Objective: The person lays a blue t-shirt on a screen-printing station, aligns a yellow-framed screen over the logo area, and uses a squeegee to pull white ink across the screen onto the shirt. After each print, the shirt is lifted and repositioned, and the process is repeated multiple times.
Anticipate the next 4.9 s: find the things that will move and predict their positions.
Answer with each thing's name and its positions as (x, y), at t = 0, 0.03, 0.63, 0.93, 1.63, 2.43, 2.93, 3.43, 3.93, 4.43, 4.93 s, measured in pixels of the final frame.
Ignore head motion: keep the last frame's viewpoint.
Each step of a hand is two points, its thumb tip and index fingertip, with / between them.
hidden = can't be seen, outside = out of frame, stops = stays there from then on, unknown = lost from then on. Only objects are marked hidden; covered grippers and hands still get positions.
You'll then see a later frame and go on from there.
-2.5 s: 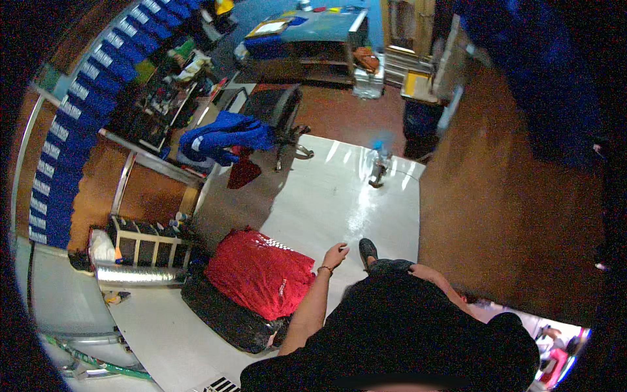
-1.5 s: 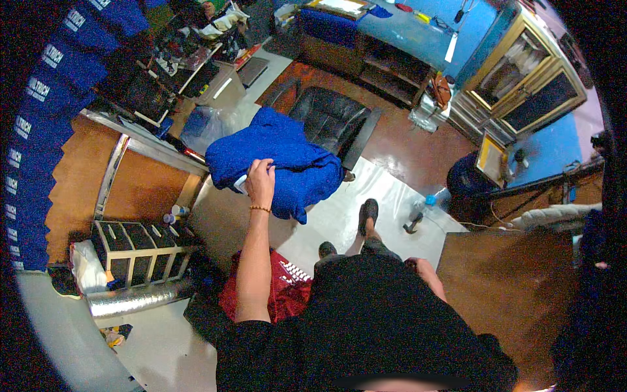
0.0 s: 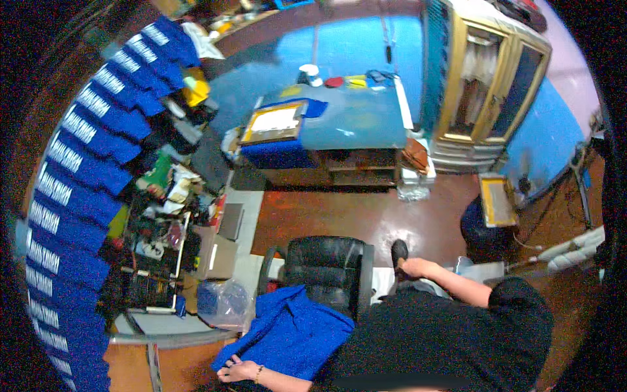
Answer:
plain blue t-shirt: (286, 333) (285, 332) (363, 173) (376, 151) (380, 145) (377, 165) (381, 166) (367, 170) (348, 153) (329, 120) (330, 114)
left hand: (219, 371)/(219, 368) (213, 368)/(213, 366) (359, 176)/(361, 178) (365, 141)/(359, 138) (237, 45)/(240, 43) (226, 26)/(227, 23) (225, 25)/(224, 22) (224, 28)/(225, 23) (233, 45)/(234, 43) (318, 113)/(327, 109) (327, 118)/(334, 109)
right hand: (401, 274)/(401, 273) (401, 270)/(401, 270) (380, 192)/(363, 171) (390, 165)/(384, 161) (387, 132)/(385, 130) (386, 157)/(389, 156) (391, 160)/(392, 158) (376, 163)/(381, 164) (354, 147)/(359, 148) (326, 111)/(331, 108) (328, 107)/(332, 104)

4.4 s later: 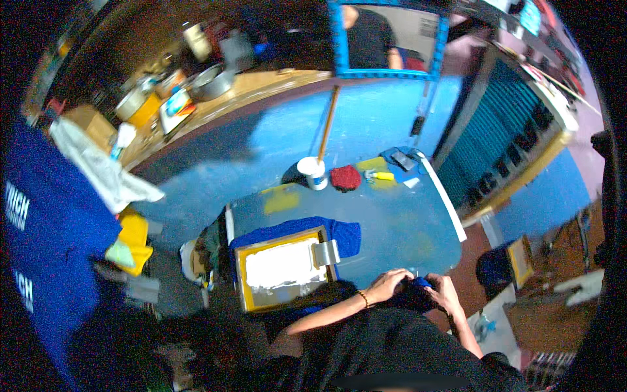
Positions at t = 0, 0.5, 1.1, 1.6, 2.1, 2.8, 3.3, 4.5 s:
plain blue t-shirt: (416, 291) (434, 284) (456, 268) (482, 273) (490, 296) (457, 219) (411, 217) (408, 224)
left hand: (397, 283)/(410, 276) (413, 288)/(424, 275) (406, 283)/(404, 277) (410, 291)/(410, 289) (401, 311)/(400, 311) (365, 233)/(356, 233) (349, 211)/(343, 211) (386, 262)/(374, 249)
right hand: (423, 289)/(425, 279) (434, 292)/(434, 281) (471, 272)/(463, 269) (502, 248)/(501, 240) (509, 262)/(511, 260) (480, 194)/(481, 194) (428, 185)/(431, 183) (435, 236)/(436, 220)

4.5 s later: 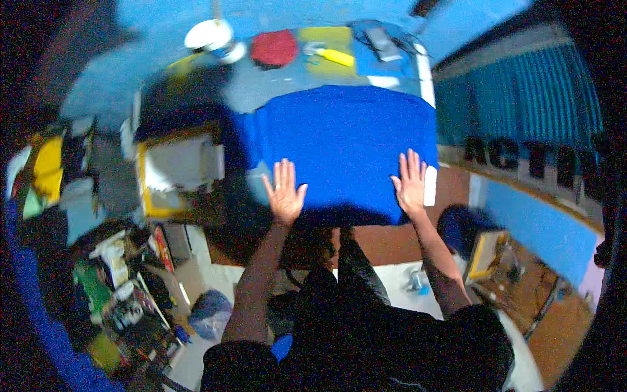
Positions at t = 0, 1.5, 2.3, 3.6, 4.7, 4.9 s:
plain blue t-shirt: (343, 152) (219, 215) stops
small metal squeegee: (212, 162) (123, 180) (160, 173) (108, 196) (129, 191) (122, 185)
left hand: (305, 186)/(290, 164) (169, 214)/(143, 199) unknown
right hand: (393, 176)/(403, 154) (148, 159)/(149, 162) (200, 159)/(192, 164) (135, 174)/(141, 176) (185, 162)/(177, 161) (166, 162)/(159, 161)

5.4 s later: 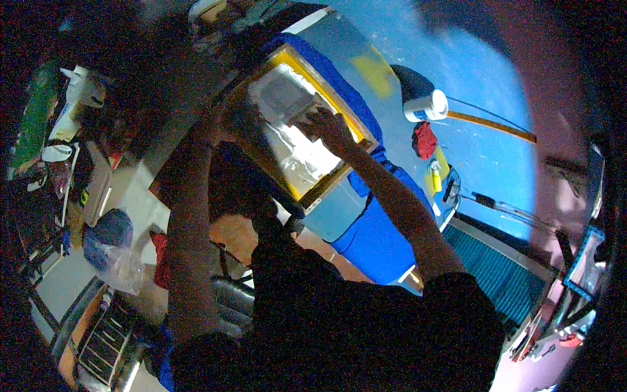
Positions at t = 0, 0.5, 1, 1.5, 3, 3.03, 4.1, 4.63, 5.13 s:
yellow-framed printing screen with white ink: (294, 127) (294, 127) (294, 127) (289, 127) (309, 130) (310, 130) stops
small metal squeegee: (307, 118) (354, 163) (384, 152) (423, 170) stops
right hand: (314, 127)/(304, 118) (349, 176)/(337, 166) (362, 200)/(357, 178) (337, 192)/(330, 191) (338, 206)/(351, 199) (339, 205)/(352, 198) (339, 206)/(352, 199) (337, 206)/(354, 200) (347, 209)/(363, 205)

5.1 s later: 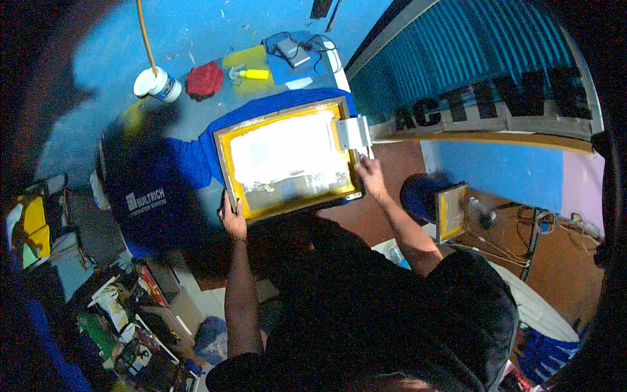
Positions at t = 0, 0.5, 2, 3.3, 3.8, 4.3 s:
small metal squeegee: (353, 133) (346, 133) (270, 145) (242, 155) (326, 136) (256, 148)
right hand: (360, 168)/(364, 154) (370, 141)/(345, 132) (277, 150)/(292, 136) (263, 162)/(256, 163) (343, 142)/(327, 147) (277, 153)/(265, 160)

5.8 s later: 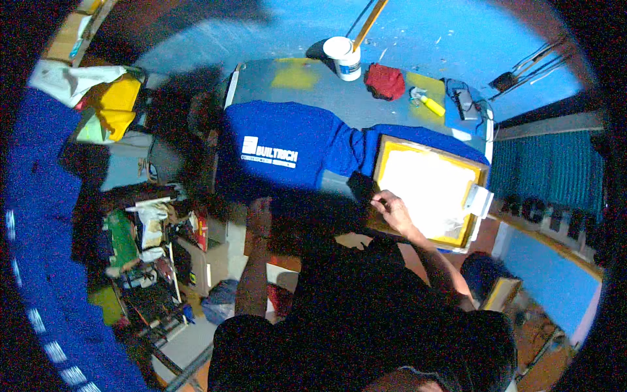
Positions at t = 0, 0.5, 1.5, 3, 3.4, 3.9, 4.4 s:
blue t-shirt with white logo: (274, 152) (274, 155) (277, 156) (256, 174) (230, 207) (217, 174) (275, 123)
left hand: (269, 198)/(266, 198) (228, 161)/(222, 160) (230, 163)/(227, 162) (196, 166)/(197, 161) (170, 183)/(168, 177) (145, 146)/(144, 145) (207, 87)/(206, 84)
right hand: (375, 202)/(377, 199) (332, 181)/(341, 185) (333, 174)/(335, 180) (323, 188)/(328, 187) (307, 225)/(310, 220) (345, 198)/(344, 192) (382, 117)/(386, 109)

